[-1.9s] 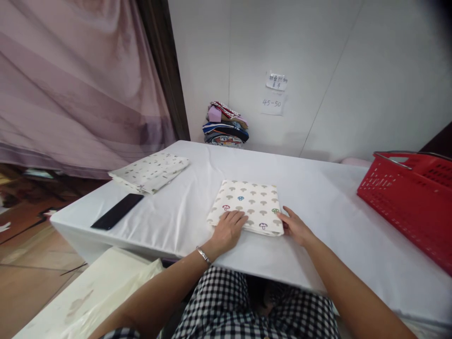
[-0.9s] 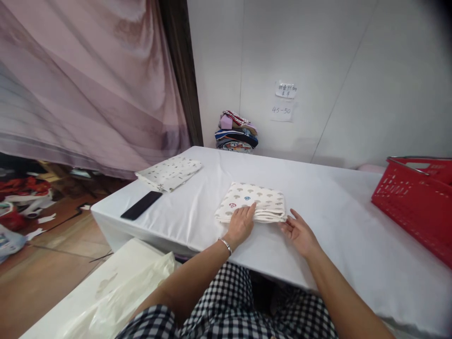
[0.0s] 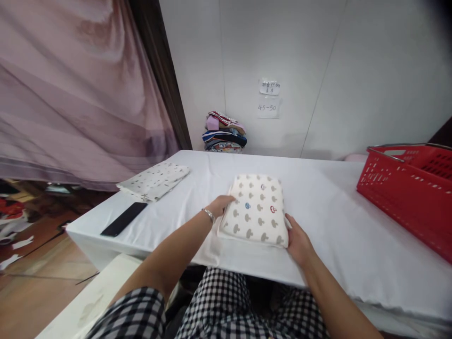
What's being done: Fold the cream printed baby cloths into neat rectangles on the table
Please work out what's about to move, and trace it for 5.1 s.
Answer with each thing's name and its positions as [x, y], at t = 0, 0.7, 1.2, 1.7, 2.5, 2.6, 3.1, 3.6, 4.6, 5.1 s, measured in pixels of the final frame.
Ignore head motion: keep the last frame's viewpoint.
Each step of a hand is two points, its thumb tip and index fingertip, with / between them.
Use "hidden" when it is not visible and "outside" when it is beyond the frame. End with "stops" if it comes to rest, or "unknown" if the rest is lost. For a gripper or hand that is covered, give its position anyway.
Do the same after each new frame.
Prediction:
cream cloth with grey, red and blue prints: [256, 210] [263, 217] stops
left hand: [237, 198]/[237, 198] [243, 211]/[235, 207] unknown
right hand: [287, 217]/[280, 214] [294, 224]/[294, 214] [240, 243]/[239, 233] [240, 247]/[236, 233] [237, 231]/[242, 228] [237, 230]/[243, 227] [243, 226]/[244, 230] [244, 227]/[243, 230] [237, 230]/[242, 230] [242, 229]/[243, 230]

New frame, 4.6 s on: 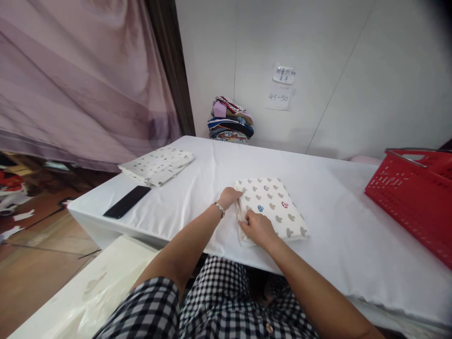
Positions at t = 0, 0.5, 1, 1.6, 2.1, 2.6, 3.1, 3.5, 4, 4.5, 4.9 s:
cream cloth with grey, red and blue prints: [269, 208] [269, 209] [268, 208] [269, 208] [269, 209] [267, 209] [267, 207] [270, 201] stops
right hand: [242, 222]/[247, 222] [247, 222]/[248, 222] [244, 223]/[246, 223] [239, 236]/[242, 229] [242, 253]/[235, 243] [288, 242]/[284, 228] [298, 228]/[288, 216] [293, 207]/[286, 200] [281, 228]/[276, 224] [283, 230]/[277, 227] [277, 226]/[276, 224]

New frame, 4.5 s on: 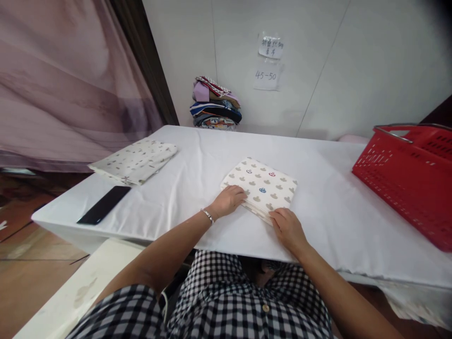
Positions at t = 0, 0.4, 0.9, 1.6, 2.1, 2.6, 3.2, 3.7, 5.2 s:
left hand: [244, 200]/[247, 199] [242, 199]/[245, 200] [253, 201]/[252, 202] [242, 184]/[244, 182] [241, 180]/[240, 172] [233, 197]/[232, 186] [251, 202]/[252, 191] [251, 183]/[248, 174] [251, 176]/[245, 168]
right hand: [274, 218]/[268, 215] [268, 215]/[267, 213] [269, 217]/[266, 216] [246, 212]/[248, 196] [254, 212]/[248, 199] [280, 225]/[267, 212] [254, 189]/[255, 177] [258, 188]/[262, 178] [268, 186]/[273, 177]

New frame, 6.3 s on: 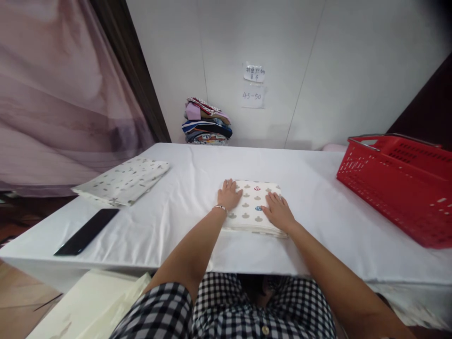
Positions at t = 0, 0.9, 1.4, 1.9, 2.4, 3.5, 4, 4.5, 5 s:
cream cloth with grey, red and blue prints: [254, 206] [251, 198] stops
left hand: [241, 191]/[236, 182] [226, 199]/[221, 191] [248, 215]/[249, 211] [250, 213]/[250, 215] [251, 219]/[251, 215] [250, 217]/[250, 216] [251, 220]/[251, 218] [251, 220]/[252, 220] [244, 208]/[245, 199]
right hand: [263, 206]/[265, 196] [277, 205]/[276, 198] [262, 215]/[258, 212] [263, 213]/[259, 214] [261, 219]/[257, 214] [265, 217]/[258, 215] [264, 220]/[257, 216] [259, 219]/[254, 214] [256, 229]/[248, 216]

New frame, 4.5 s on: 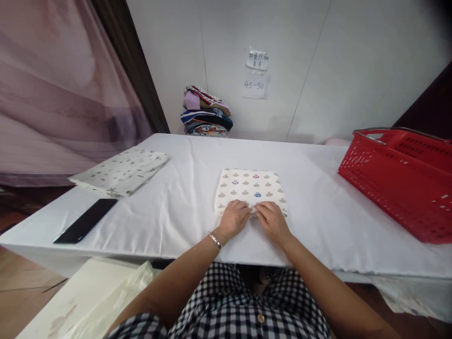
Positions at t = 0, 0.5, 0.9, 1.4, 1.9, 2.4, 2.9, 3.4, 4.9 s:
left hand: [250, 213]/[251, 213] [243, 201]/[244, 192] [242, 203]/[242, 194] [245, 210]/[243, 198] [245, 211]/[244, 200] [244, 212]/[244, 200] [244, 212]/[244, 201] [235, 212]/[239, 204] [242, 211]/[242, 197]
right hand: [258, 212]/[253, 207] [255, 222]/[247, 209] [279, 223]/[271, 212] [285, 215]/[279, 211] [287, 214]/[281, 212] [287, 216]/[283, 215] [287, 216]/[283, 215] [268, 222]/[260, 208] [275, 224]/[263, 210]

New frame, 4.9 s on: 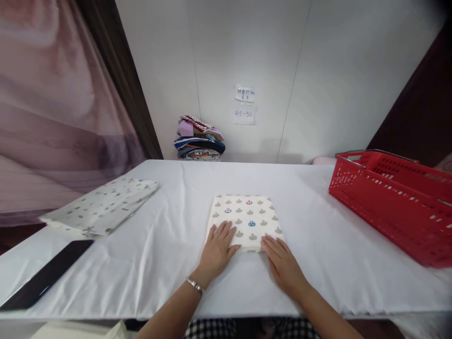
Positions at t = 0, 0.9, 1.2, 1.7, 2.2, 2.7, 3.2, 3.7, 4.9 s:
cream cloth with grey, red and blue prints: [244, 221] [246, 224] [248, 238] [245, 237] [254, 241] [261, 236] [293, 250] [305, 272] [406, 205]
left hand: [237, 244]/[237, 228] [222, 225]/[215, 219] [220, 232]/[209, 224] [216, 217]/[205, 207] [229, 238]/[223, 233] [250, 221]/[233, 208] [288, 226]/[269, 209] [301, 237]/[291, 224] [265, 262]/[270, 255]
right hand: [274, 258]/[259, 242] [277, 237]/[282, 221] [285, 244]/[285, 225] [261, 224]/[263, 215] [268, 229]/[275, 232] [268, 231]/[279, 229] [294, 244]/[289, 215] [313, 260]/[306, 246] [400, 167]/[403, 163]

